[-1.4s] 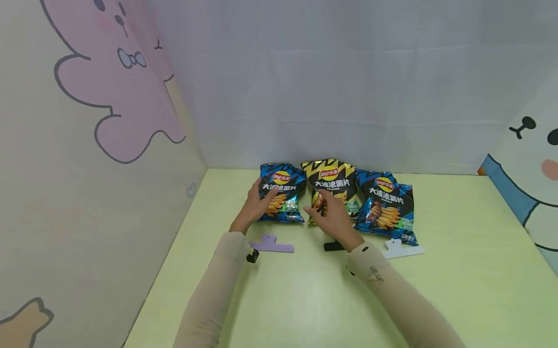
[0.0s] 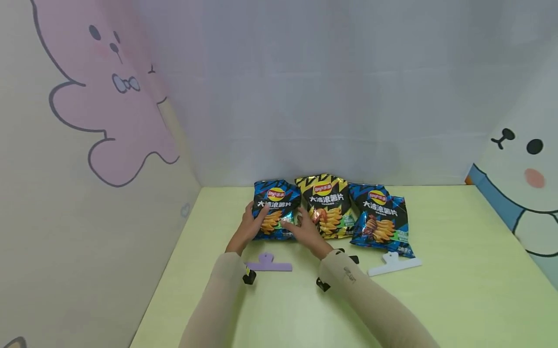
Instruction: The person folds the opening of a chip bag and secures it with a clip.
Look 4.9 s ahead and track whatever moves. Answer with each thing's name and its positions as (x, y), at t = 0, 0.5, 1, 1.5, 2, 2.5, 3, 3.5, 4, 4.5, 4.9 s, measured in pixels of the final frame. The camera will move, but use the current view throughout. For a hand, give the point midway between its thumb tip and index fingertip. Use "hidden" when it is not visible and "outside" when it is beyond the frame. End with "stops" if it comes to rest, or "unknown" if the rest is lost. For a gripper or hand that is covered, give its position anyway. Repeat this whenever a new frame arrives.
blue Lay's chip bag: (276, 210) (277, 209) (274, 208) (272, 207) (274, 203) (280, 200) (291, 197) (303, 199) (313, 202) (316, 208) (321, 211)
left hand: (258, 204) (256, 206) (258, 207) (256, 207) (258, 203) (263, 201) (278, 203) (291, 206) (299, 210) (303, 216) (307, 220)
right hand: (289, 215) (289, 215) (287, 215) (287, 213) (289, 212) (298, 208) (310, 205) (326, 206) (336, 210) (340, 215) (346, 220)

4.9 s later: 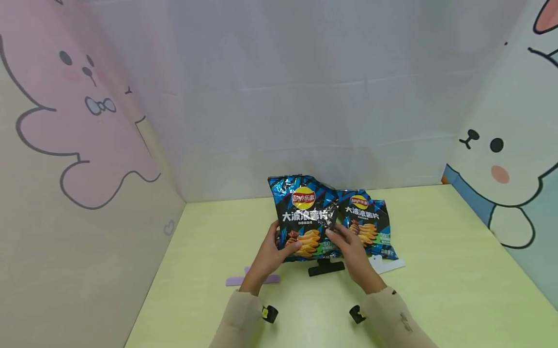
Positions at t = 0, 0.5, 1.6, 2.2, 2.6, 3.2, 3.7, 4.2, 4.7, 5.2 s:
blue Lay's chip bag: (304, 218) (313, 226) (315, 249) (315, 256) (314, 263) stops
left hand: (290, 228) (296, 236) (298, 256) (295, 252) (297, 251) (297, 252) (297, 252) (295, 252) (289, 237) (291, 211)
right hand: (329, 226) (340, 236) (336, 258) (334, 264) (333, 266) (344, 252) (342, 239) (344, 240) stops

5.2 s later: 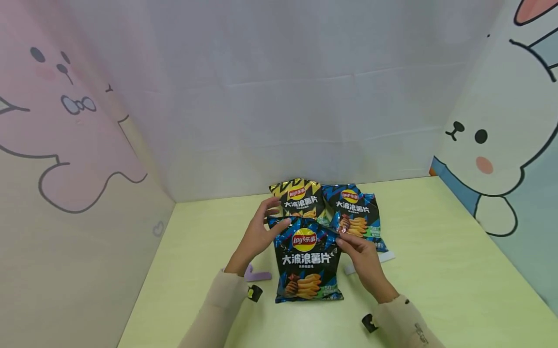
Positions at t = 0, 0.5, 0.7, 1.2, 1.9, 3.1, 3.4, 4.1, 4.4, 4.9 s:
left hand: (282, 208) (302, 207) (306, 213) (305, 221) (304, 222) (308, 225) (308, 224) (309, 223) (305, 218) (263, 224)
right hand: (336, 237) (336, 236) (336, 237) (334, 236) (336, 237) (331, 240) (329, 237) (325, 239) stops

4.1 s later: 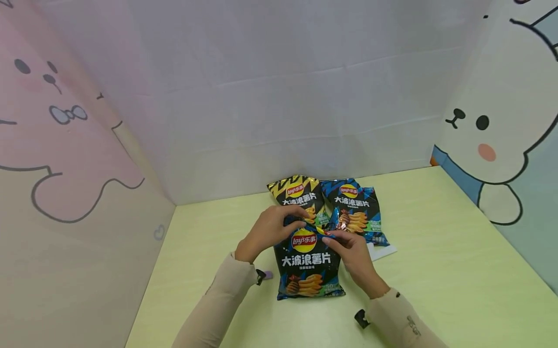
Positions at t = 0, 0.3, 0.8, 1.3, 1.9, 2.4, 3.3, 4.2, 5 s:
purple bag clip: (268, 275) (268, 275) (268, 275) (268, 275) (256, 268) (257, 253) (262, 227) (296, 215) (325, 218)
left hand: (306, 222) (302, 217) (260, 224) (248, 263) (243, 270) (241, 258) (237, 231) (253, 218) (288, 214)

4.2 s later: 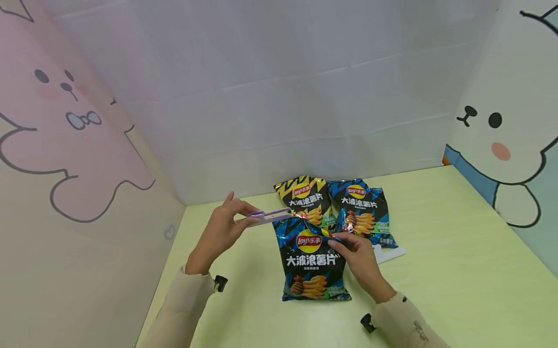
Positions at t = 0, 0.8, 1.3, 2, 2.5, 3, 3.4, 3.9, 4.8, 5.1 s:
blue Lay's chip bag: (311, 260) (310, 262) (309, 260) (306, 260) (305, 260) (302, 260) stops
purple bag clip: (264, 216) (304, 218) (317, 220) (326, 219) (334, 222) (344, 226) (342, 228) (328, 228) (312, 222) (312, 222)
left hand: (257, 218) (292, 214) (300, 219) (303, 222) (307, 223) (314, 228) (314, 230) (309, 214) (261, 226) (264, 235)

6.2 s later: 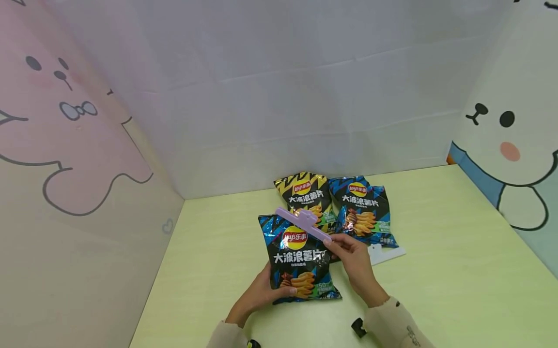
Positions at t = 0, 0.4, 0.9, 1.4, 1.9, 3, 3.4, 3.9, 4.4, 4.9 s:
blue Lay's chip bag: (298, 258) (296, 259) (289, 255) (281, 248) (270, 241) (259, 232) (255, 227) (254, 221) stops
purple bag clip: (304, 222) (303, 223) (297, 221) (287, 216) (277, 211) (265, 203) (262, 200) (261, 194) hidden hidden
left hand: (289, 267) (287, 267) (281, 264) (271, 258) (258, 252) (246, 243) (242, 238) (241, 229) (240, 224) (238, 224)
right hand: (324, 240) (322, 240) (315, 247) (305, 247) (296, 244) (284, 239) (278, 235) (276, 229) (273, 225) (269, 228)

